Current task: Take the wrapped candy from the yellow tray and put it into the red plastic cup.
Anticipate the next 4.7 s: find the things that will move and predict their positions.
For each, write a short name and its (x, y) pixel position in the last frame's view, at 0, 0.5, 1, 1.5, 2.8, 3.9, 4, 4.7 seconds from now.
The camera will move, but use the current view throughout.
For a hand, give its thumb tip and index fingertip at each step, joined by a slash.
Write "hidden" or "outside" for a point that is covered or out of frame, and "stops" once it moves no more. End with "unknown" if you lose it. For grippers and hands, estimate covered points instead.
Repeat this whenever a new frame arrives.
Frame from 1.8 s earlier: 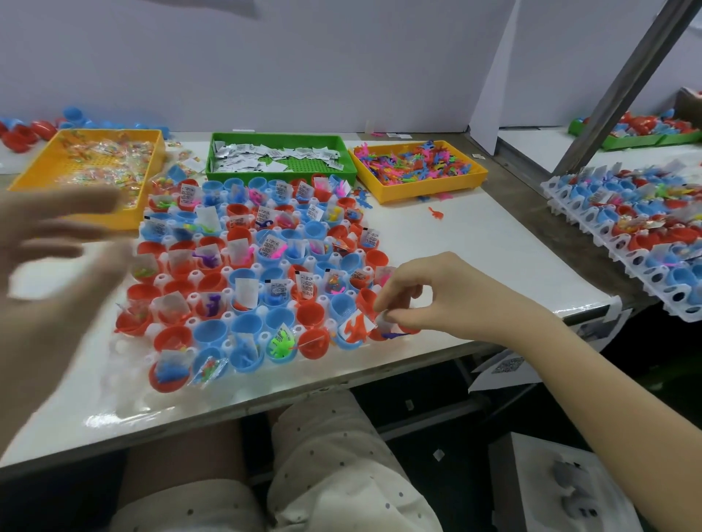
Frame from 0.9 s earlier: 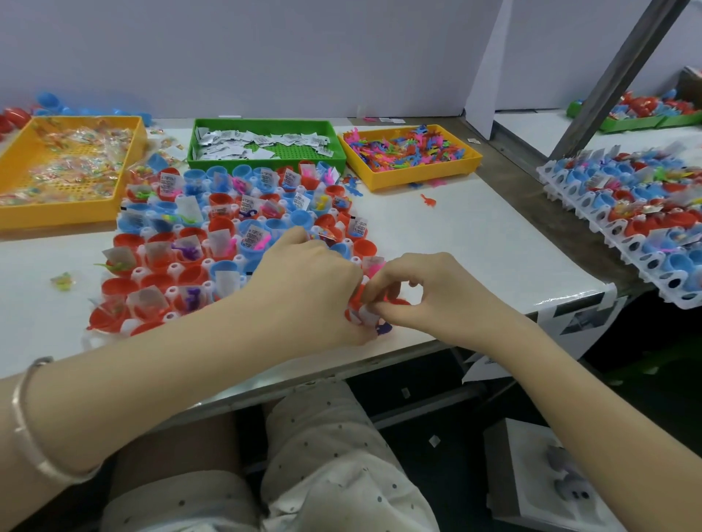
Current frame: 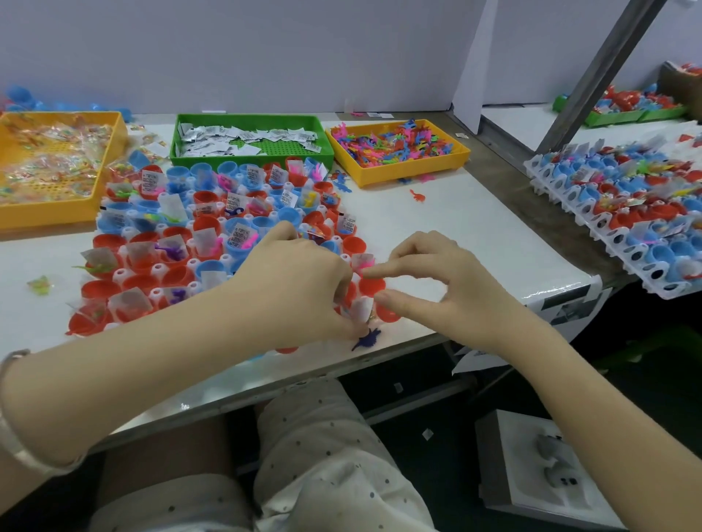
dark purple toy dinosaur: (367, 340) (367, 323) (366, 305) (354, 312) hidden hidden hidden hidden
left hand: (376, 313)/(336, 300) (381, 316)/(341, 298) (378, 311)/(344, 296) (372, 308)/(335, 294) (105, 135)/(111, 132) (247, 158)/(246, 155) (246, 155)/(247, 156) (321, 129)/(333, 120)
right hand: (374, 293)/(363, 273) (379, 354)/(367, 341) (377, 304)/(365, 294) (362, 314)/(348, 300) (364, 149)/(363, 149) (362, 118)/(361, 117) (372, 119)/(371, 118) (360, 101)/(351, 104)

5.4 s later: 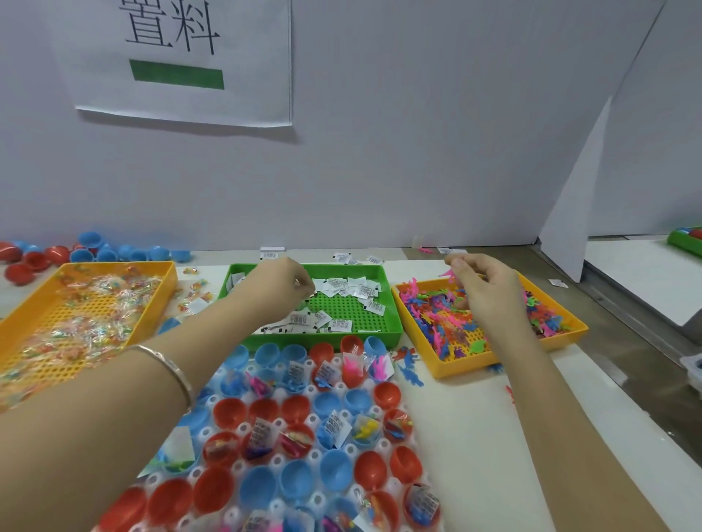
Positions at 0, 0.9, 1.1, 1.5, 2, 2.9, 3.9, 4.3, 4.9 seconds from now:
pink plastic toy: (451, 274) (380, 283) (382, 280) (380, 280) (355, 308) (354, 284) (337, 280) (330, 255) (221, 330)
white paper slip: hidden hidden hidden (278, 268) (354, 293) (346, 276) (330, 280) (324, 252) (211, 334)
left hand: (311, 282)/(311, 285) (299, 267)/(305, 274) (302, 268)/(313, 274) (293, 262)/(302, 270) (352, 272)/(363, 275) (342, 285)/(354, 276) (70, 318)/(81, 291) unknown
right hand: (456, 256)/(445, 253) (384, 283)/(386, 273) (388, 280)/(389, 272) (384, 282)/(385, 269) (355, 310)/(353, 301) (363, 289)/(364, 282) (354, 282)/(350, 265) (381, 270)/(384, 250) (244, 345)/(243, 306)

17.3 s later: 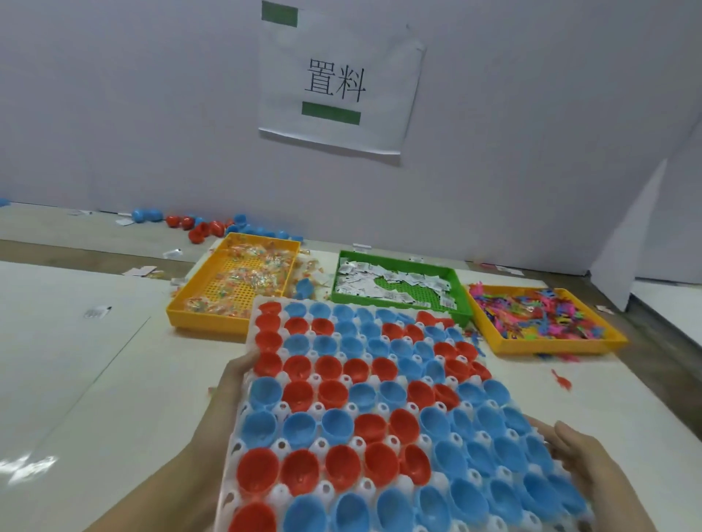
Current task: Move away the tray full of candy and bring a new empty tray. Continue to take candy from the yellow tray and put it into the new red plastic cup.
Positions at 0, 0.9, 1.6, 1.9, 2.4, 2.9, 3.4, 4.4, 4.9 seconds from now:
tray of empty red and blue cups: (378, 417) hidden hidden (371, 396) stops
wrapped candy: hidden hidden hidden hidden hidden hidden (285, 219) (341, 257) (347, 253)
white paper slip: hidden hidden hidden hidden hidden hidden hidden (382, 248) (351, 250)

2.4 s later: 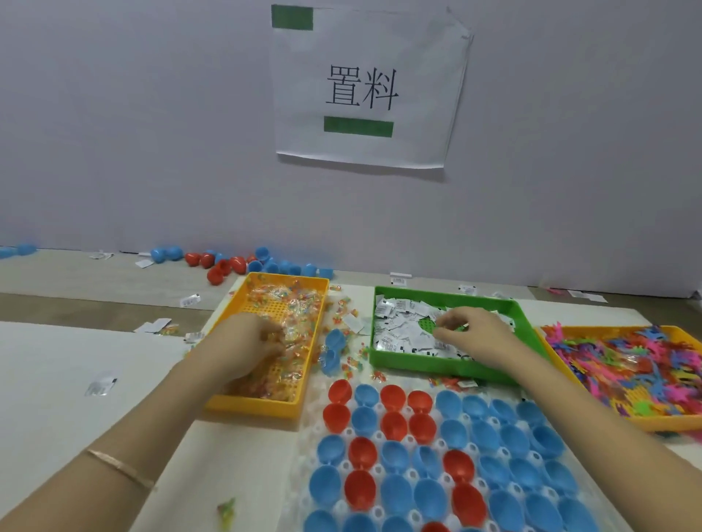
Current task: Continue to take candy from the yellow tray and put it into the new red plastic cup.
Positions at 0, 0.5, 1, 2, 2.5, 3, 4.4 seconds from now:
wrapped candy: hidden hidden (307, 271) (379, 313) (387, 313) (401, 320) hidden
white paper slip: hidden hidden hidden (431, 296) (393, 308) (401, 313) (423, 323)
left hand: (283, 340)/(281, 324) (293, 322)/(281, 319) (308, 278)/(316, 279) (375, 316)/(384, 308) (392, 306)/(404, 308) (403, 318)/(415, 321) (414, 326)/(421, 321)
right hand: (430, 328)/(432, 320) (429, 331)/(430, 321) (418, 337)/(422, 324) (435, 284)/(442, 273) (405, 317)/(400, 302) (419, 331)/(406, 318) (601, 312)/(606, 292)

